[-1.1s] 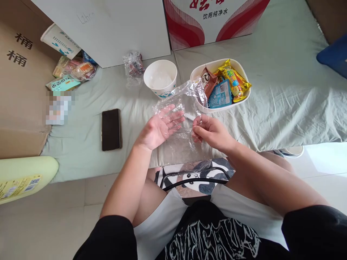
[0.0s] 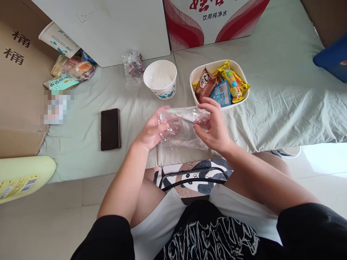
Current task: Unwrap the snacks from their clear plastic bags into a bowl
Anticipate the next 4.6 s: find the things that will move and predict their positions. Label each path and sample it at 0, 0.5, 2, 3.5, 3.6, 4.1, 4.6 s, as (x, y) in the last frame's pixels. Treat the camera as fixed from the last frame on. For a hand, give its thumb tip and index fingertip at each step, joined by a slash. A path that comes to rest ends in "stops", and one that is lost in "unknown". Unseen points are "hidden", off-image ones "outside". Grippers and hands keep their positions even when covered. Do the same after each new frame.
clear plastic wrapper: (184, 126) (186, 129) (200, 115) (162, 77) (158, 44) (132, 51) (142, 41)
left hand: (172, 125)/(172, 112) (180, 128)/(178, 122) (204, 128)/(192, 110) (165, 72)/(173, 72) (149, 48)/(155, 45) (139, 49)/(132, 37) (141, 51)/(144, 43)
right hand: (192, 128)/(194, 108) (193, 124)/(197, 124) (198, 131)/(199, 131) (181, 122)/(183, 124) (179, 125)/(181, 126) (175, 133)/(174, 134) (177, 130)/(176, 132)

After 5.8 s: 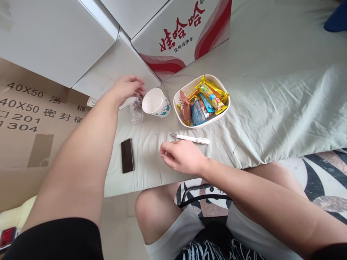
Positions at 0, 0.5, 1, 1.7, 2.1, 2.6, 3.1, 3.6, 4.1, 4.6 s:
clear plastic wrapper: (136, 109) (136, 106) (129, 124) (167, 150) (168, 143) (172, 149) (166, 140) (146, 136) (158, 139) (139, 137)
brown cookie packets: (137, 105) (137, 103) (128, 120) (169, 143) (172, 141) (175, 147) (170, 138) (151, 133) (162, 136) (144, 135)
white utility knife: (191, 139) (191, 139) (191, 139) (191, 139) hidden hidden hidden (187, 140) (169, 149) (181, 143)
left hand: (145, 90)/(145, 87) (138, 96)/(132, 97) (128, 112)/(125, 110) (165, 140)/(161, 131) (166, 144)/(165, 136) (170, 158)/(169, 137) (161, 143)/(154, 128) (149, 138)/(139, 131) (159, 145)/(150, 132) (147, 142)/(138, 134)
right hand: (165, 157)/(164, 158) (163, 159)/(163, 159) (164, 159)/(160, 157) (168, 155)/(164, 154) (170, 147)/(168, 142) (170, 149)/(172, 142) (171, 146)/(173, 134) (190, 144)/(186, 139) (164, 157)/(169, 151) (179, 151)/(181, 146)

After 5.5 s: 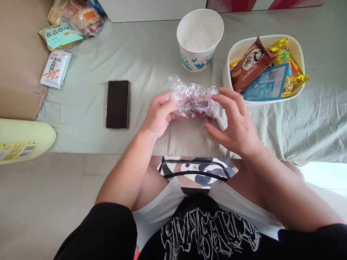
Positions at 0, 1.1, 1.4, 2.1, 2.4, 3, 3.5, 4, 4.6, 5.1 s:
clear plastic wrapper: (192, 100) (195, 110) (195, 116) (196, 130) (189, 135) (180, 123) (187, 116) (190, 123) (182, 129) (216, 107)
brown cookie packets: (195, 105) (197, 110) (196, 111) (194, 113) (195, 118) (212, 104) outside (271, 30) stops
left hand: (182, 99)/(179, 105) (173, 110)/(175, 106) (176, 117)/(175, 120) (183, 125)/(181, 105) (181, 110)/(180, 117) (171, 93)/(166, 102) (169, 91)/(169, 98) (176, 93)/(173, 102) (168, 79)/(171, 95) (161, 125)/(175, 82)
right hand: (209, 123)/(206, 100) (216, 120)/(210, 123) (205, 135)/(203, 134) (207, 124)/(191, 114) (202, 126)/(191, 110) (202, 119)/(207, 92) outside (296, 66)/(294, 55) (205, 125)/(200, 113) (266, 76)/(244, 94)

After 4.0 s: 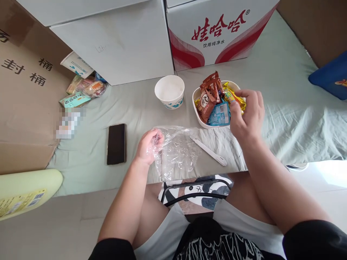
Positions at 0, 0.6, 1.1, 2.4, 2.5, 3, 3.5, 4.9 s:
clear plastic wrapper: (175, 152) (169, 158) (187, 139) (182, 140) (185, 141) (182, 149) (183, 147) (174, 139)
left hand: (160, 131)/(159, 138) (153, 123)/(157, 133) (146, 162)/(158, 124) (153, 135)/(150, 129) (154, 139)/(152, 129) (143, 129)/(137, 132) (146, 134)/(142, 135) (148, 135)/(141, 128)
right hand: (232, 105)/(230, 97) (184, 152)/(181, 143) (212, 116)/(208, 125) (212, 118)/(209, 129) (216, 118)/(213, 128) (214, 128)/(216, 127) (212, 125)/(210, 134) (199, 132)/(205, 130)

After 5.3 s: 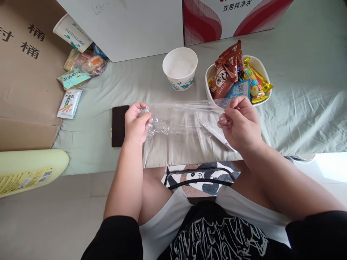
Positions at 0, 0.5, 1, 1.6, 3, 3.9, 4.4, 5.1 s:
clear plastic wrapper: (184, 120) (166, 131) (183, 134) (197, 119) (190, 125) (195, 111) (192, 124) (200, 107)
left hand: (152, 116)/(145, 108) (143, 117)/(139, 110) (165, 100)/(169, 96) (185, 117)/(185, 113) (183, 122)/(181, 120) (174, 115)/(170, 112) (188, 119)/(188, 126) (164, 99)/(162, 112)
right hand: (219, 108)/(232, 108) (238, 101)/(238, 104) (191, 137)/(196, 137) (203, 110)/(206, 112) (198, 119)/(202, 117) (204, 123)/(206, 122) (192, 127)/(200, 112) (197, 115)/(203, 117)

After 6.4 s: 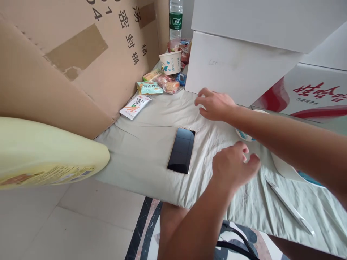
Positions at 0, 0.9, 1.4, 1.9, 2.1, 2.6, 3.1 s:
white utility knife: (291, 208) (291, 208) (282, 195) (276, 185) (280, 183) (273, 179) (278, 178)
pink snack in clear plastic: (169, 84) (315, 145) (269, 161) (236, 149) (235, 149) (245, 154) (249, 165)
left hand: (255, 155)/(250, 157) (282, 162)/(269, 168) (298, 169)/(269, 144) (260, 152)/(249, 148) (267, 157)/(247, 139) (277, 167)/(250, 144) (272, 172)/(252, 151)
right hand: (201, 108)/(195, 106) (336, 174)/(312, 159) (306, 205)/(284, 187) (285, 194)/(277, 185) (285, 188)/(276, 181) (280, 188)/(280, 188) (280, 185)/(274, 175)

